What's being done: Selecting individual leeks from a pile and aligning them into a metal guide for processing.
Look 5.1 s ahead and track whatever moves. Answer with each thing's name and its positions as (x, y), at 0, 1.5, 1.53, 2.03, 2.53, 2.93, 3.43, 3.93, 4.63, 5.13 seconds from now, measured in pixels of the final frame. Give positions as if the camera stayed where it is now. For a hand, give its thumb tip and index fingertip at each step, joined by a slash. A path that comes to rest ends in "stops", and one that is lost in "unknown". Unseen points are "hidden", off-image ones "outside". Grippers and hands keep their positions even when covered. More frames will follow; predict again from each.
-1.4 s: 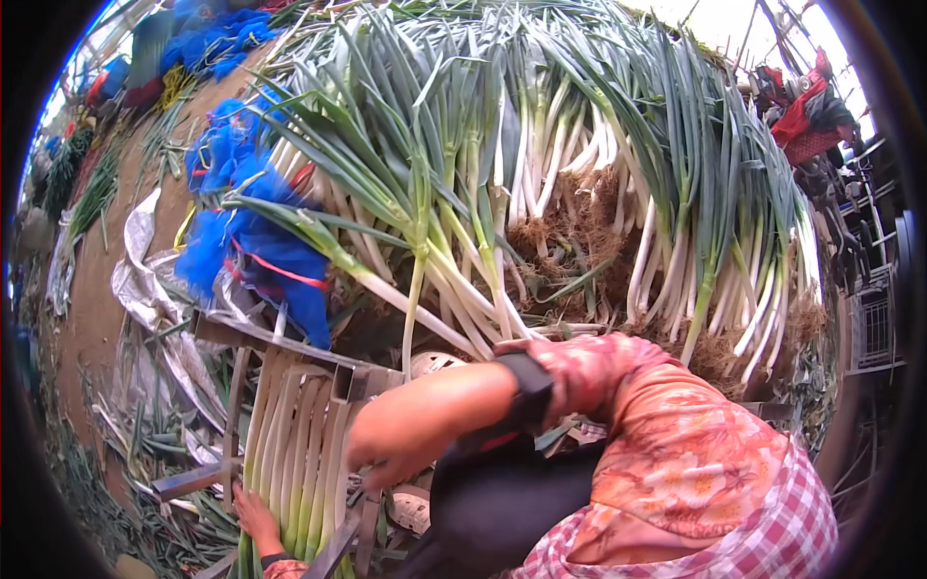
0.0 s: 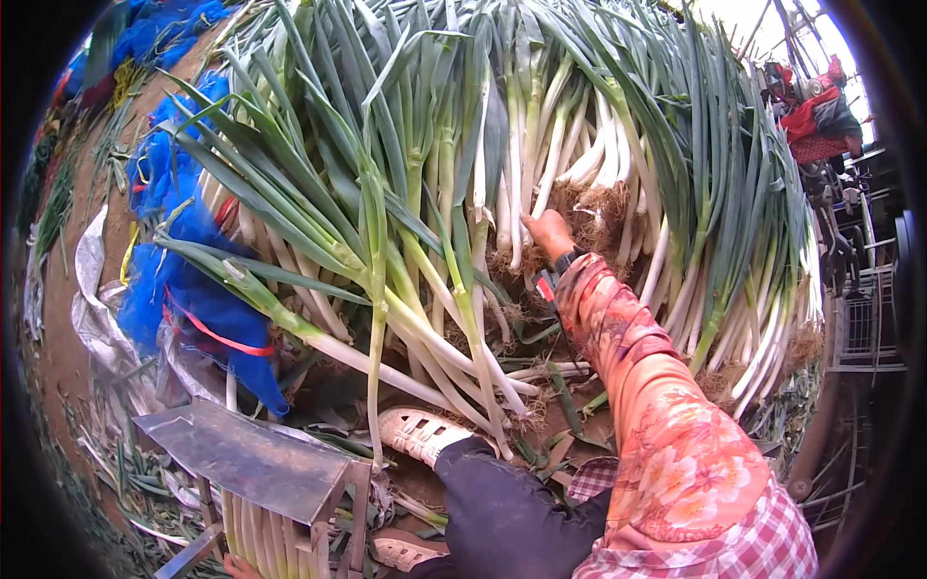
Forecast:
leek with white stalk and green leaves: (559, 133) (507, 305) (496, 308) (423, 389) hidden hidden hidden hidden hidden hidden
left hand: (234, 559)/(231, 556) (237, 531)/(229, 532) (237, 531)/(229, 531) (239, 532)/(229, 532) (252, 551)/(232, 543) unknown
right hand: (525, 219)/(542, 218) (498, 248)/(501, 269) (487, 260)/(489, 280) (389, 392)/(403, 405) outside outside outside outside outside outside

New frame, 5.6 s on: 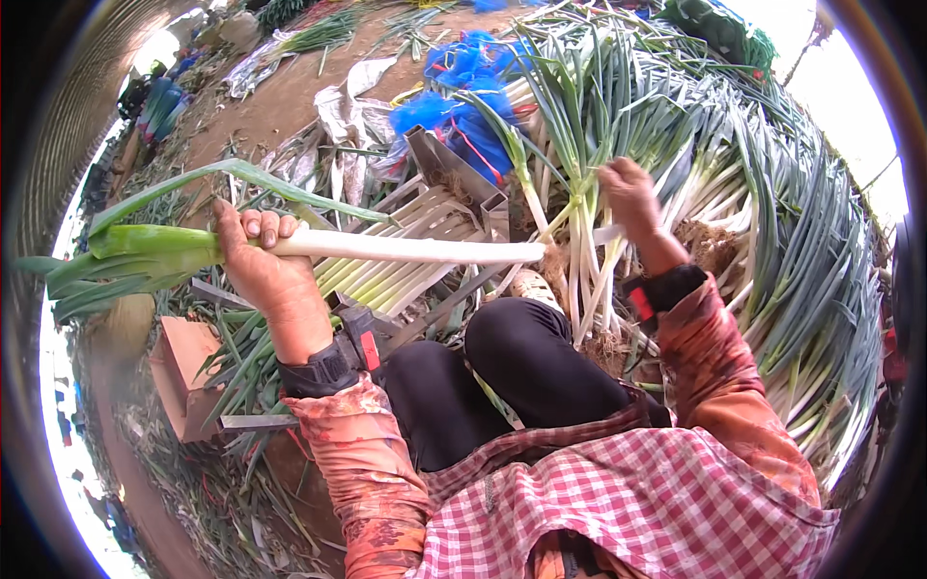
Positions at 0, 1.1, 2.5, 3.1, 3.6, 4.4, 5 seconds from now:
leek with white stalk and green leaves: (282, 242) (290, 256) (455, 158) (326, 233) (178, 283) (315, 255) (330, 257)
left hand: (220, 203)/(232, 215) (146, 292)/(160, 225) (187, 429)/(186, 423) (239, 325)/(214, 278) (124, 347)/(114, 318) (280, 291)/(278, 269) (324, 271)/(315, 258)
right hand: (594, 170)/(594, 180) (514, 284)/(526, 281) (485, 155)/(490, 135) (366, 213)/(357, 189) (312, 190)/(316, 165) (400, 202)/(388, 204) (400, 214)/(394, 201)

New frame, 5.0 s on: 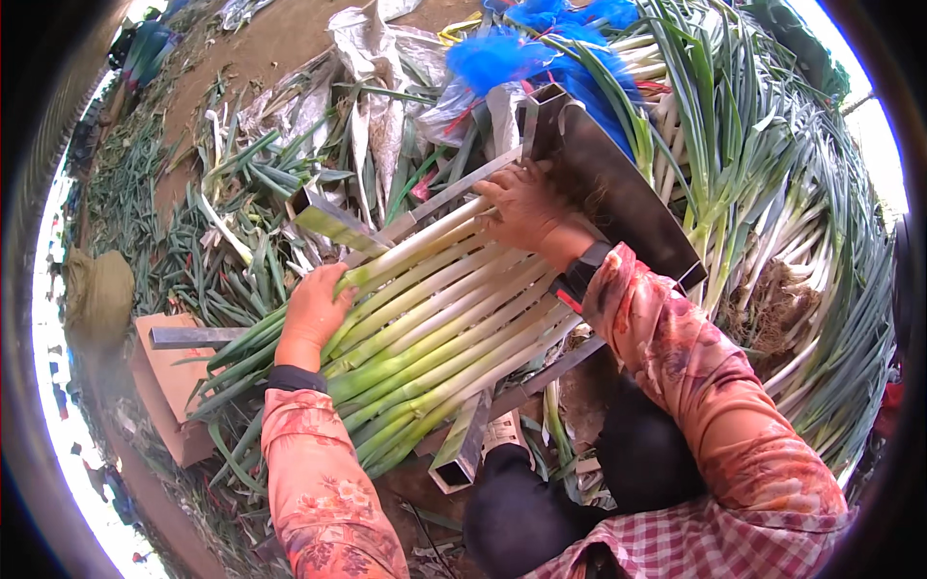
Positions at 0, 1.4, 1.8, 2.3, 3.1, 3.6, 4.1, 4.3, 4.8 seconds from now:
left hand: (359, 291)/(342, 267) (376, 277)/(364, 270) (376, 274)/(367, 271) (379, 269)/(366, 274) (301, 318)/(282, 313) (352, 359)/(313, 342) (356, 367)/(319, 352) unknown
right hand: (487, 211)/(477, 189) (475, 215)/(475, 193) (470, 213)/(476, 195) (472, 219)/(481, 205) (472, 219)/(480, 202) (498, 293)/(488, 252) (513, 294)/(502, 252) (519, 285)/(507, 248) (570, 227)/(565, 221)

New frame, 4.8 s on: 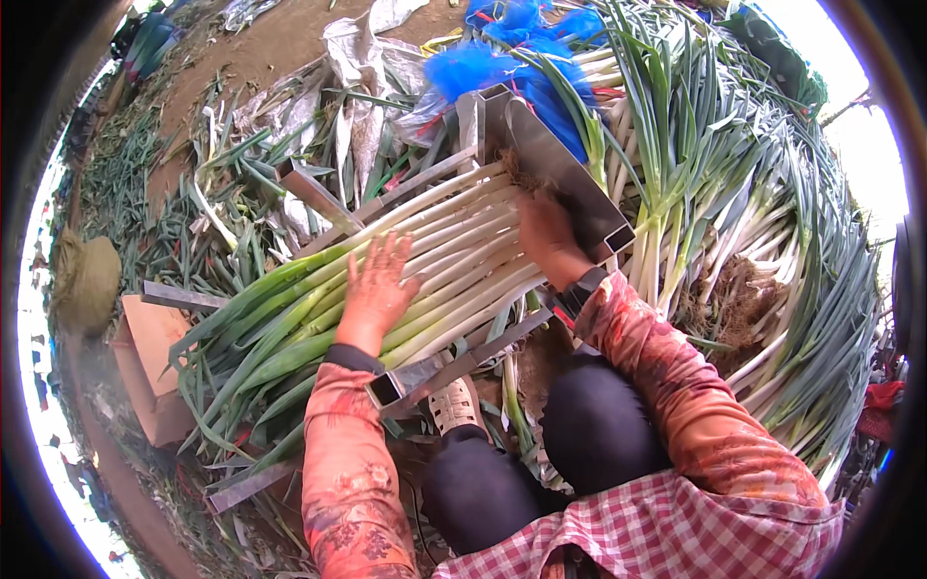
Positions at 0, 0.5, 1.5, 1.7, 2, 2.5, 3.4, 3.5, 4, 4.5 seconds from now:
left hand: (419, 277)/(402, 236) (439, 266)/(411, 227) (441, 263)/(412, 228) unknown
right hand: (520, 210)/(516, 206) (466, 243)/(460, 229) (484, 254)/(473, 259) (496, 235)/(484, 219) (489, 192)/(481, 182) (483, 180)/(478, 173) (501, 224)/(498, 214) (500, 218)/(497, 210) (496, 220)/(491, 209) (500, 224)/(500, 211)

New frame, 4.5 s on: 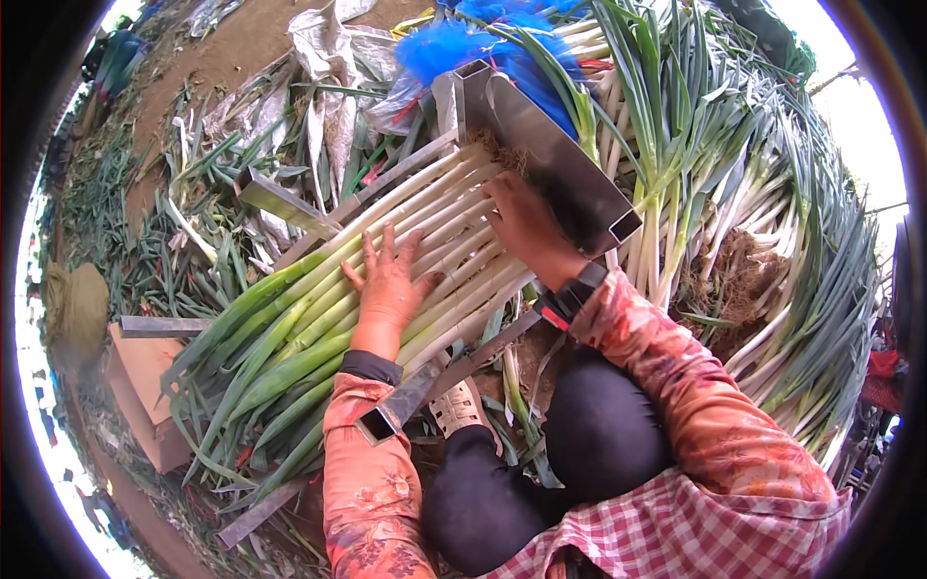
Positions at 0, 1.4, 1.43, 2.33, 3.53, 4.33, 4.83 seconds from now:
left hand: (436, 277)/(417, 230) (443, 273)/(429, 234) (443, 274)/(428, 234) (439, 268)/(424, 232) (441, 265)/(426, 227) (419, 350)/(401, 286) (405, 360)/(386, 306)
right hand: (488, 212)/(488, 198) (514, 221)/(506, 212) (517, 225)/(509, 217) (514, 221)/(517, 195) (509, 254)/(495, 228) (505, 286)/(494, 247) (501, 279)/(496, 232)

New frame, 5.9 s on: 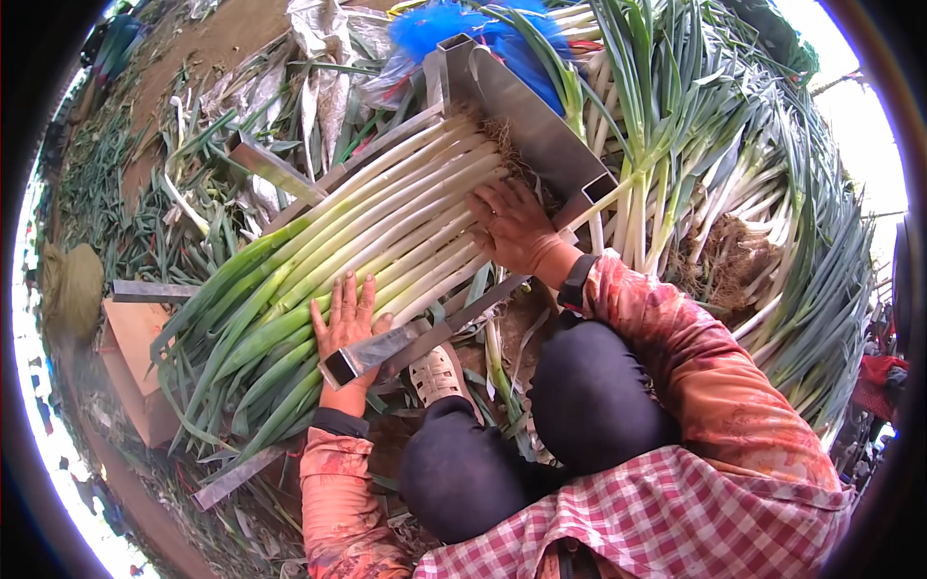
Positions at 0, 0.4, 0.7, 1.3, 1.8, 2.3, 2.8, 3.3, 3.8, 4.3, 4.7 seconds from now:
right hand: (473, 234)/(471, 200) (473, 233)/(469, 202) (475, 233)/(468, 198) (466, 274)/(454, 231) (507, 238)/(496, 222) (508, 244)/(502, 236) (510, 214)/(503, 201) (523, 236)/(522, 219) (521, 245)/(513, 216) (504, 259)/(492, 250) (492, 265)/(487, 256)

